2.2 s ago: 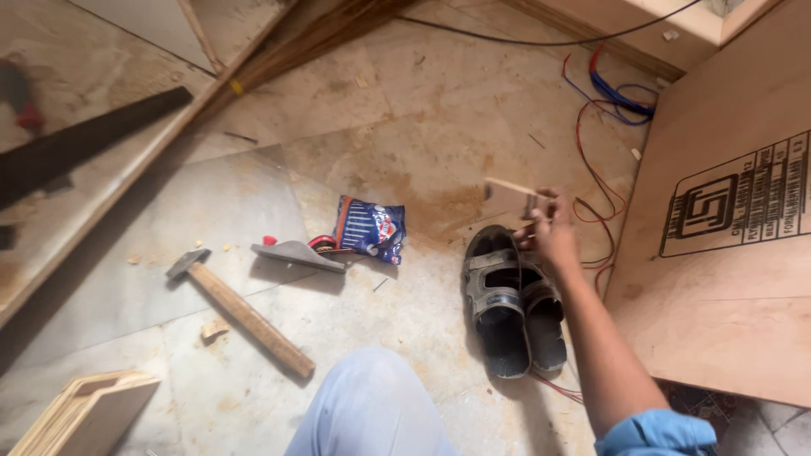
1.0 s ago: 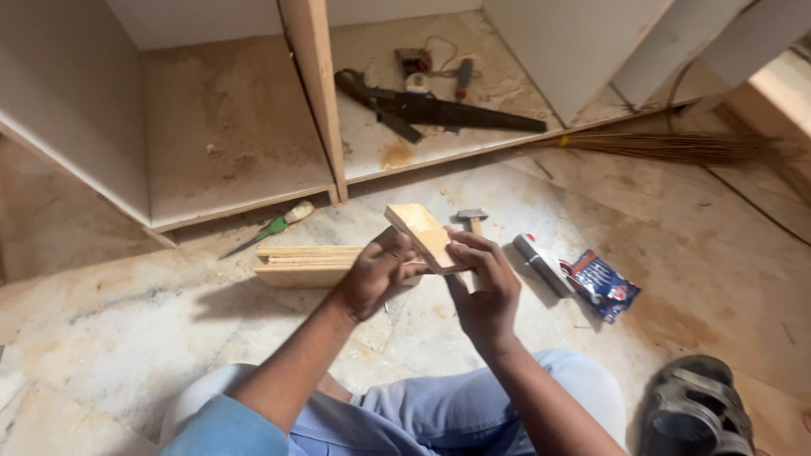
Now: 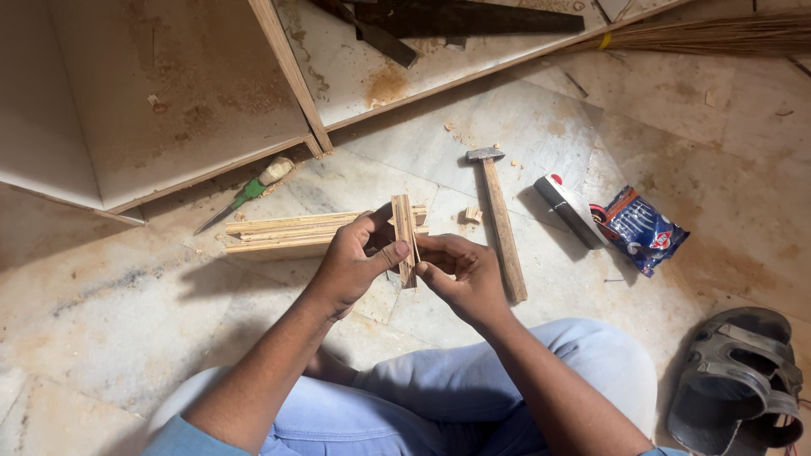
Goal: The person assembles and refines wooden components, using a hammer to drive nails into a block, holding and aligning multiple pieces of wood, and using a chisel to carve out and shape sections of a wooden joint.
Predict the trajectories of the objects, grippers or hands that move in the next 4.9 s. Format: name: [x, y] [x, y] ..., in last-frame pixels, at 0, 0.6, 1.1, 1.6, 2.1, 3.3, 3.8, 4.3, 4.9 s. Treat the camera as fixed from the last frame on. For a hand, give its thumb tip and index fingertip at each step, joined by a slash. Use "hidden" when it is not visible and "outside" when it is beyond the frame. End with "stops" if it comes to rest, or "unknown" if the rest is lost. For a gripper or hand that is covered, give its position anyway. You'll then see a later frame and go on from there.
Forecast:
small plywood block: [405, 241] [406, 243] [404, 239] [420, 247] [424, 247] [431, 251] [421, 257] [379, 244] [341, 189]
thin wood sliver: hidden hidden hidden hidden hidden hidden hidden [482, 222] [530, 170]
left hand: [408, 245]/[406, 225] [411, 246]/[408, 224] [406, 241]/[406, 231] [418, 255]/[412, 219] [434, 292]/[425, 263] [437, 299]/[432, 259] [436, 305]/[413, 260] [389, 266]/[398, 240] [339, 218]/[324, 188]
right hand: [419, 267]/[416, 241] [427, 276]/[430, 271] [416, 265]/[416, 244] [419, 269]/[424, 227] [430, 269]/[425, 231] [441, 275]/[429, 237] [433, 286]/[420, 250] [482, 229]/[488, 202] [408, 255]/[418, 197]

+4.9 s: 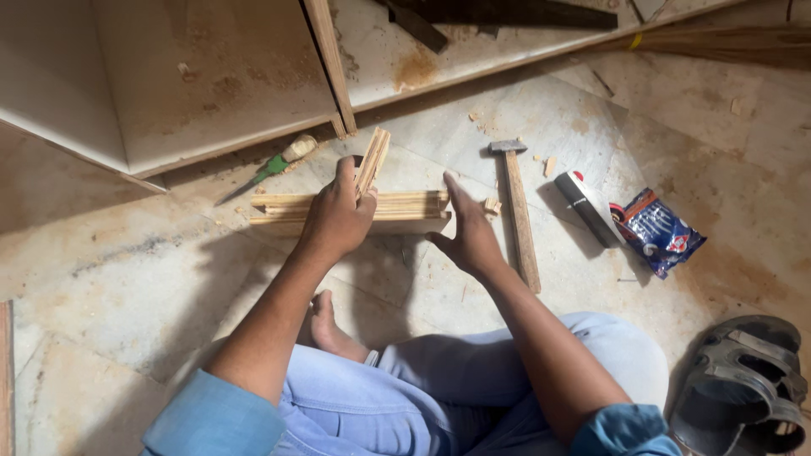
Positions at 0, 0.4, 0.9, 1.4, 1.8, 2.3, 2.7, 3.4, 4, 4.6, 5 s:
small plywood block: [373, 165] [404, 202] [409, 204] [391, 189] stops
long layered plywood assembly: [355, 212] [367, 217] [366, 219] [343, 195] stops
wide wood chisel: [405, 18] [405, 18] [405, 18] [405, 18] [405, 18] [405, 18] [401, 5] [365, 84] [380, 80] [399, 82] [402, 82]
left hand: [369, 192]/[356, 162] [369, 208]/[378, 191] [372, 210]/[372, 199] [332, 194]/[344, 170] [308, 158]/[301, 154] [362, 140]/[360, 111] [359, 130]/[353, 110] [376, 106]/[368, 77] [447, 116]/[427, 123] [458, 117]/[434, 123] [461, 119]/[437, 129]
right hand: [432, 236]/[447, 178] [439, 230]/[441, 194] [442, 227]/[442, 193] [487, 219]/[488, 187] [507, 208]/[514, 203] [470, 129]/[479, 113] [427, 44]/[433, 21] [426, 176]/[428, 172] [515, 210]/[540, 205] [517, 214]/[534, 208] [516, 216]/[532, 209]

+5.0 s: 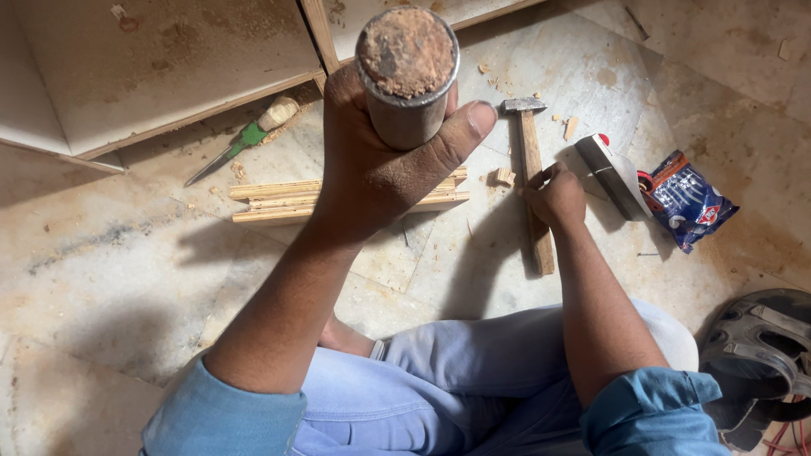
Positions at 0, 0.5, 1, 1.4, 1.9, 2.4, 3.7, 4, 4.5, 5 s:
wooden-handled hammer: [533, 185] [533, 185] [533, 185] [533, 185] [533, 185] [544, 179] hidden outside [648, 200] hidden
wide wood chisel: [407, 86] [405, 85] [411, 86] [419, 87] [419, 90] [489, 124] [471, 157] [468, 157] [459, 149] [453, 140]
left hand: [486, 122]/[450, 132] [485, 121]/[448, 136] [487, 122]/[452, 131] [490, 124]/[452, 137] [491, 125]/[457, 127] [538, 151]/[525, 110] [505, 150]/[489, 149] [499, 149]/[475, 150] [496, 140]/[468, 140] [487, 139]/[463, 134]
right hand: [521, 192]/[539, 184] [521, 191]/[540, 182] [521, 192]/[540, 183] [520, 192]/[539, 183] [520, 192]/[540, 182] [530, 171]/[542, 169] [778, 319]/outside [707, 321]/outside [670, 285]/[697, 159] [695, 281]/[758, 143]

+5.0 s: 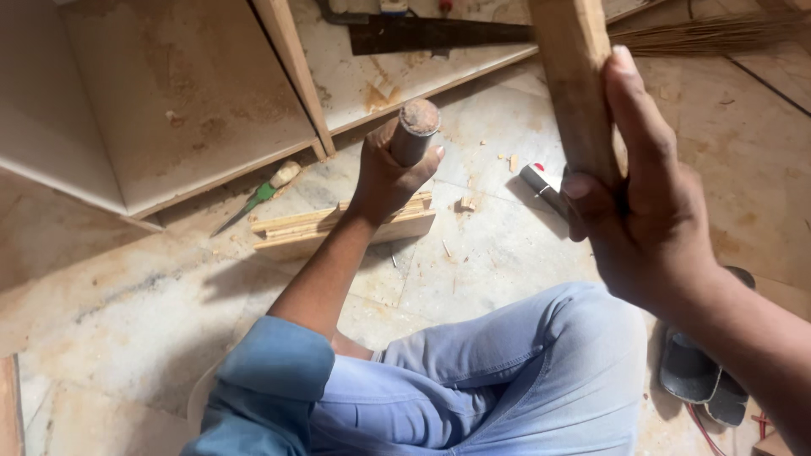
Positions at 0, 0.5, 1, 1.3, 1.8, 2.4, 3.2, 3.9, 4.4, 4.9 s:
small plywood block: [348, 206] [348, 206] [348, 206] [348, 206] [348, 206] [348, 206] [348, 206] [383, 192] [405, 183] [391, 186]
wooden-handled hammer: [583, 101] [480, 144] [480, 135] [482, 144] [494, 136] [511, 114] [453, 225] stops
wide wood chisel: [409, 142] [407, 144] [400, 148] [405, 152] [402, 149] [373, 152] [372, 161] [378, 169] [370, 172] [324, 151]
left hand: [439, 153]/[422, 152] [438, 152]/[420, 149] [428, 156]/[415, 164] [431, 157]/[418, 167] [429, 158]/[413, 172] [402, 149]/[392, 163] [408, 165]/[392, 170] [416, 180]/[400, 183] [404, 195]/[391, 187] [354, 152]/[342, 154]
right hand: [546, 190]/[536, 107] [526, 202]/[509, 128] [522, 211]/[505, 120] [517, 207]/[494, 130] [526, 203]/[515, 118] [517, 203]/[519, 112] [438, 218]/[440, 223] [404, 203]/[399, 198] [410, 195]/[403, 183] [419, 189]/[407, 182]

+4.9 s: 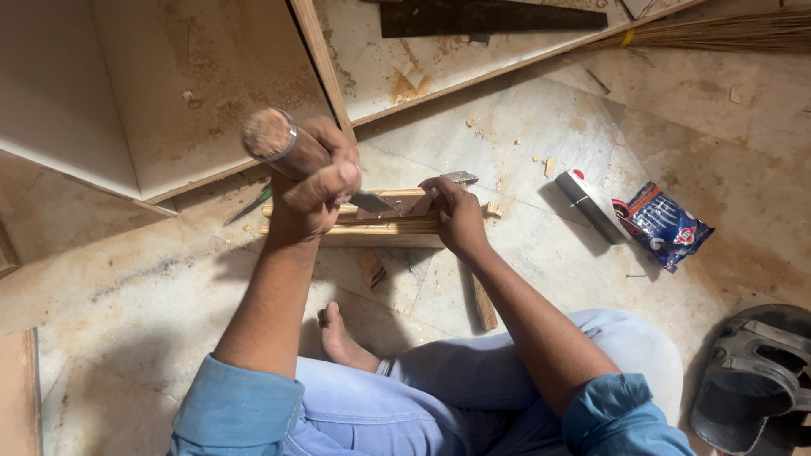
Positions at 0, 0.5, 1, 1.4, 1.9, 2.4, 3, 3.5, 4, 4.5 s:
small plywood block: [399, 203] [394, 210] [380, 220] [380, 220] [388, 219] [389, 215] [360, 174] [357, 174] [348, 160] [345, 156]
long layered plywood assembly: [357, 224] [357, 224] [357, 224] [357, 224] [358, 228] [362, 230] [361, 212] [371, 237] [373, 220] [376, 219]
wide wood chisel: [319, 168] [310, 147] [313, 151] [455, 236] [490, 233] [473, 236] [474, 239] [456, 244] [460, 241] [445, 223]
broken plywood chip: [371, 269] [371, 269] [371, 269] [371, 269] [371, 269] [371, 269] [371, 269] [403, 270] [425, 252] [420, 244]
left hand: [353, 171]/[340, 171] [355, 143]/[335, 145] [364, 152]/[344, 153] [486, 260]/[496, 236] [358, 239]/[362, 207] [383, 239]/[373, 202] [377, 202]/[335, 188] [379, 197]/[338, 194] [372, 175]/[321, 161] [384, 171]/[327, 147]
right hand: [437, 197]/[424, 188] [437, 186]/[425, 192] [432, 191]/[431, 190] [442, 209]/[435, 199] [473, 230]/[476, 217] [453, 245]/[460, 232] [460, 248]/[463, 236] [443, 259]/[446, 242] [447, 253]/[448, 238] [456, 255]/[447, 219]

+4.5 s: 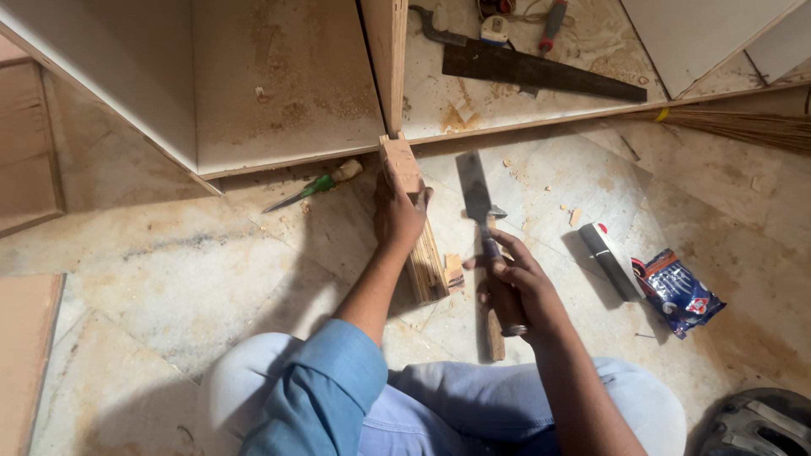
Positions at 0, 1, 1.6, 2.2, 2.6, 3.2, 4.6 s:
small plywood block: [402, 166] [399, 150] [397, 149] [392, 148] [393, 140] [394, 138] [400, 151]
long layered plywood assembly: [416, 231] [411, 224] [412, 222] [410, 220] [410, 214] [411, 213] [414, 231]
wide wood chisel: [489, 243] [445, 232] [439, 229] [440, 228] [439, 219] [440, 228] [441, 241]
left hand: [429, 187]/[383, 156] [399, 191]/[373, 164] [397, 189]/[378, 168] [396, 179]/[380, 167] [397, 180]/[380, 166] [398, 177]/[379, 163] [399, 190]/[382, 173]
right hand: [497, 275]/[490, 240] [461, 284]/[457, 237] [450, 275]/[449, 240] [450, 268]/[444, 233] [449, 264]/[445, 230] [446, 269]/[441, 231] [446, 279]/[446, 236]

